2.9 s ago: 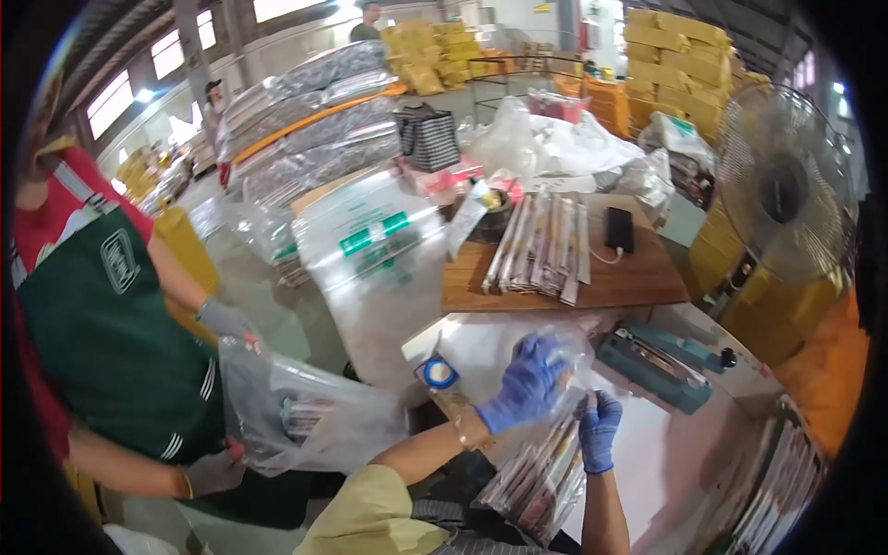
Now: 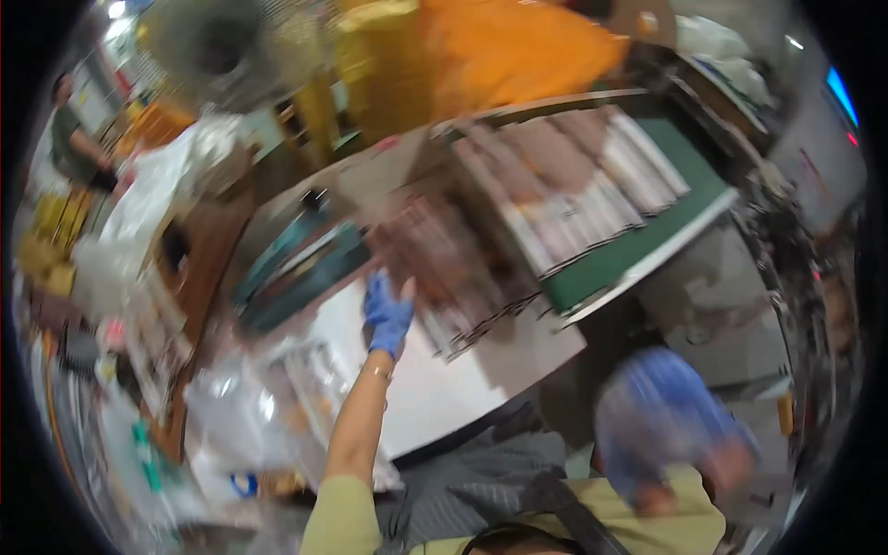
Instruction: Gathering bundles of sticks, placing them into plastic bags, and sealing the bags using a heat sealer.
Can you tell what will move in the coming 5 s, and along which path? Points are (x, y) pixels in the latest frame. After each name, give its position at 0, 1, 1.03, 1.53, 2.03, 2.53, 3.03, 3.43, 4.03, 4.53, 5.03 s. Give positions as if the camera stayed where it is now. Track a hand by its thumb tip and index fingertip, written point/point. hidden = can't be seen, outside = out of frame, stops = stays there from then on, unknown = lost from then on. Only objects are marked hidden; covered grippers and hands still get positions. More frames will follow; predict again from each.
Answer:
bundle of wrapped sticks: (451, 271) (438, 285) (439, 287) (452, 304) (437, 368) (376, 326) (369, 326) (437, 444) (413, 446) (402, 447) (395, 449)
clear plastic bag: hidden hidden hidden hidden hidden hidden hidden (234, 412) (250, 380) (261, 387) (262, 385)
left hand: (419, 283)/(390, 269) (440, 250)/(388, 258) (442, 250)/(394, 253) (465, 320)/(404, 285) (447, 373)/(409, 350) (394, 394)/(338, 298) (327, 341)/(355, 262) (385, 394)/(407, 381) (271, 395)/(271, 401) (312, 413)/(310, 404) (314, 421)/(309, 412)

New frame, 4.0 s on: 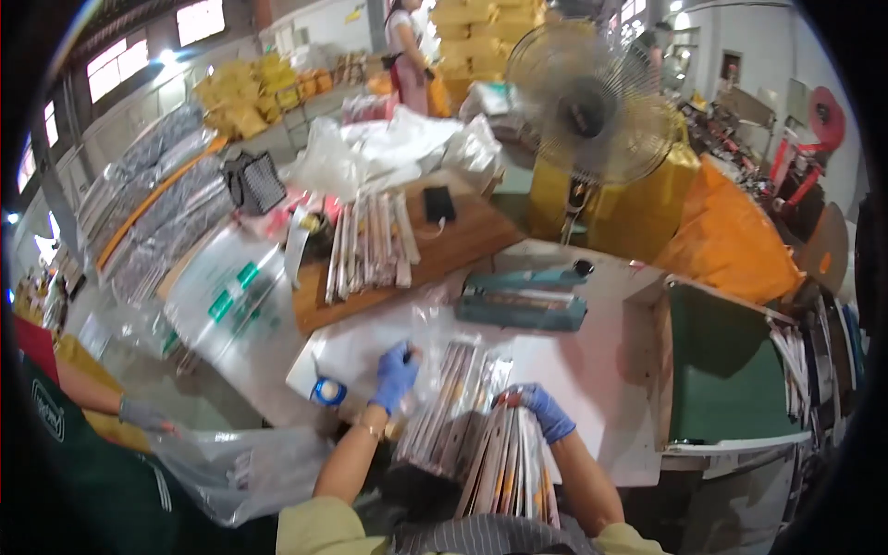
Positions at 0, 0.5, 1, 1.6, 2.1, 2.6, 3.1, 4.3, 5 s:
bundle of wrapped sticks: (509, 465) (502, 462) (489, 460) (482, 471) (528, 463) (544, 447) (609, 326) (562, 410) (521, 376)
clear plastic bag: (423, 333) (441, 345) (437, 344) (435, 363) (553, 360) (553, 430) (599, 338) (563, 398) (522, 368)
left hand: (422, 356)/(413, 360) (449, 392)/(453, 385) (438, 398)/(440, 390) (438, 441)/(471, 421) (505, 421)/(511, 396) (535, 404)/(541, 377) (544, 294)/(560, 279) (565, 380)/(559, 374) (501, 348)/(501, 354)
right hand: (510, 400)/(497, 400) (493, 395)/(483, 397) (465, 398)/(457, 399) (452, 395)/(443, 380) (554, 413)/(571, 378) (567, 445)/(550, 443) (651, 345)/(650, 340) (582, 261)/(590, 259) (574, 281)/(575, 276)

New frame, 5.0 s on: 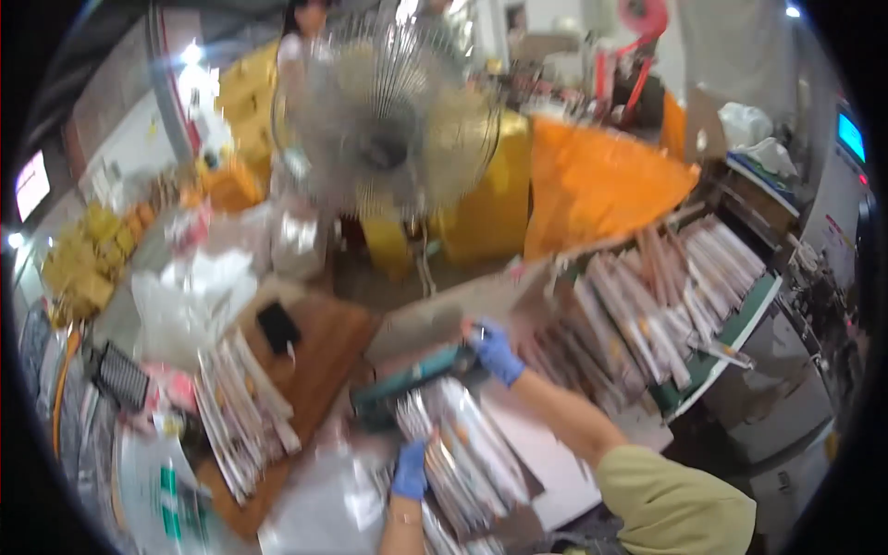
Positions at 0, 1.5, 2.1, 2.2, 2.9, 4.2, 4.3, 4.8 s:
bundle of wrapped sticks: (441, 534) hidden hidden hidden outside hidden hidden hidden
clear plastic bag: (441, 534) hidden hidden hidden outside hidden hidden hidden
bundle of wrapped sticks: (465, 455) hidden hidden hidden outside hidden hidden hidden
clear plastic bag: (461, 447) hidden hidden hidden outside hidden hidden hidden
bundle of wrapped sticks: (645, 312) (645, 312) (645, 312) (645, 312) (645, 312) (553, 372) (553, 375) (547, 390)

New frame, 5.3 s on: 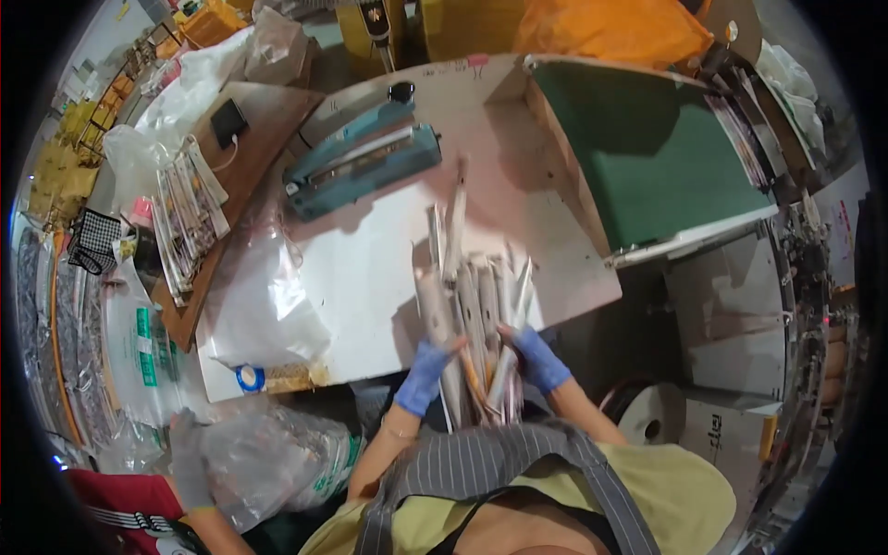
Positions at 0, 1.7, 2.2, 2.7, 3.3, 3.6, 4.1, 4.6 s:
bundle of wrapped sticks: (475, 326) (453, 325) (397, 201) (395, 213) (433, 343) (419, 379) (405, 393) (393, 394)
clear plastic bag: hidden hidden hidden hidden hidden (253, 306) (256, 314) (236, 324)
left hand: (466, 334)/(456, 314) (442, 333)/(445, 315) (411, 284)/(409, 225) (418, 257)/(355, 152) (410, 281)/(421, 243) (399, 333)/(410, 329) (269, 320)/(255, 309) (313, 305)/(304, 299)
right hand: (498, 319)/(488, 312) (454, 320)/(447, 317) (424, 279)/(414, 172) (412, 263)/(408, 157) (386, 270)/(369, 205) (389, 295)/(380, 302) (380, 304)/(383, 314) (352, 314)/(360, 324)

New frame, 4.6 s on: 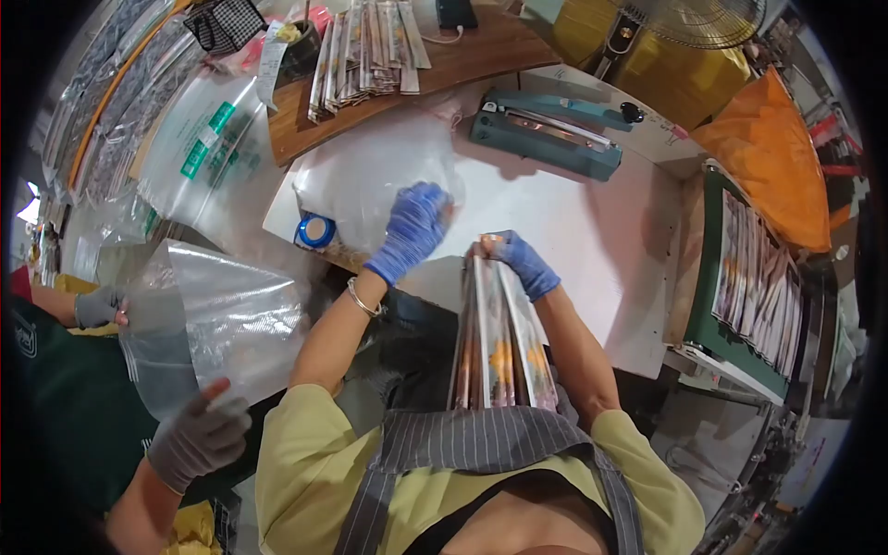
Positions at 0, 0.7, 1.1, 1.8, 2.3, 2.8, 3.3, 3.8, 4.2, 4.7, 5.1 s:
bundle of wrapped sticks: (499, 336) (461, 313) (470, 320) (504, 336) (460, 309) (485, 322) (461, 332) (521, 314) (604, 190) (557, 178) (576, 247)
clear plastic bag: (382, 173) (411, 178) (427, 173) (403, 168) (423, 169) (416, 179) (433, 185) (533, 304) (610, 203) (565, 170) (581, 227)
teal heat sealer: (548, 135) (548, 135) (548, 135) (548, 135) (548, 135) (548, 135) (548, 135) (548, 135) (548, 135) (548, 135) (528, 126)
left hand: (448, 212)/(442, 200) (394, 216)/(392, 214) (434, 225)/(419, 220) (404, 229)/(393, 212) (414, 209)/(411, 207) (386, 215)/(383, 190) (405, 264)/(397, 250) (473, 352)/(472, 319) (548, 103)/(558, 96) (575, 242)/(601, 155) (597, 189)/(594, 180)
right hand: (483, 244)/(475, 256) (463, 245)/(453, 243) (475, 245)/(465, 248) (507, 241)/(494, 244) (451, 227)/(446, 234) (505, 236)/(495, 242) (482, 211)/(466, 190) (571, 336)/(547, 326) (701, 206)/(707, 206) (609, 161)/(620, 140) (618, 66)/(617, 62)

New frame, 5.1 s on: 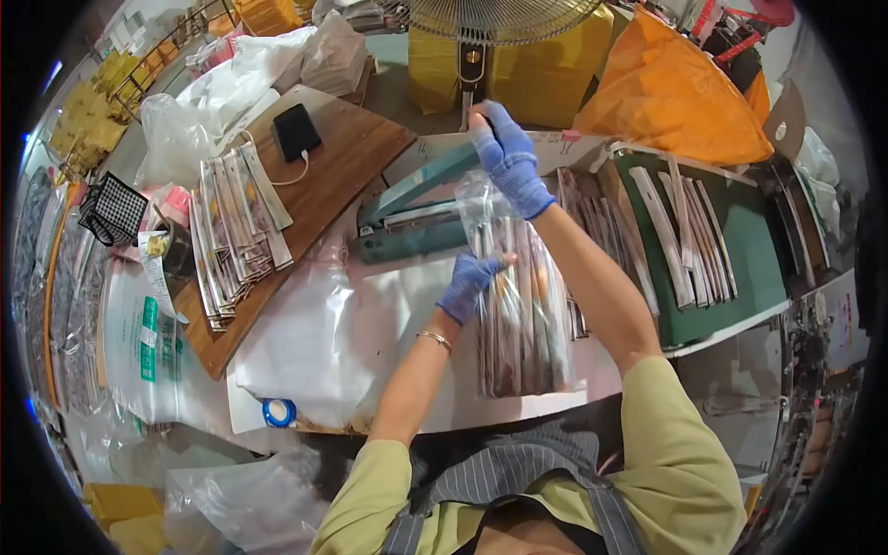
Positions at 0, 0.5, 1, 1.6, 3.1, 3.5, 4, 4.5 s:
bundle of wrapped sticks: (520, 312) (440, 304) (431, 321) stops
clear plastic bag: (516, 294) (439, 295) (430, 314) stops
bundle of wrapped sticks: (599, 243) (599, 243) (619, 254) (604, 269) (517, 491) (458, 505) (458, 479) (461, 468)
clear plastic bag: hidden hidden hidden hidden (317, 366) (301, 375) (304, 375) (296, 386)
teal heat sealer: (420, 219) (437, 211) (448, 211) stops
left hand: (514, 255)/(507, 244) (473, 291)/(458, 253) (519, 335)/(512, 313) (584, 233)/(533, 231) (512, 352)/(532, 330) (293, 349)/(289, 345) (391, 346)/(380, 348) (380, 379)/(358, 365)
right hand: (480, 119)/(477, 111) (512, 170)/(509, 162) (612, 183)/(631, 160) (600, 220)/(620, 228) (531, 345)/(502, 329) (470, 362)/(461, 367) (421, 365)/(410, 366) (423, 363)/(414, 362)

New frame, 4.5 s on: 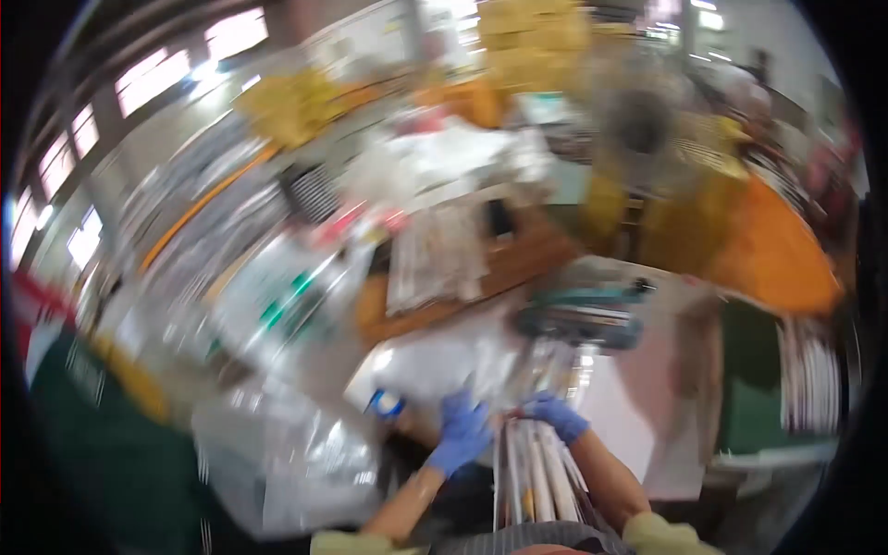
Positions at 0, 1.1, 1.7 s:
bundle of wrapped sticks: (534, 472) (588, 468) (630, 372)
clear plastic bag: (444, 368) (608, 439) (641, 386)
left hand: (485, 414)/(473, 397) (554, 477)/(559, 479) (584, 320)/(585, 319)
right hand: (525, 412)/(518, 411) (601, 473)/(594, 471) (703, 364)/(701, 362)

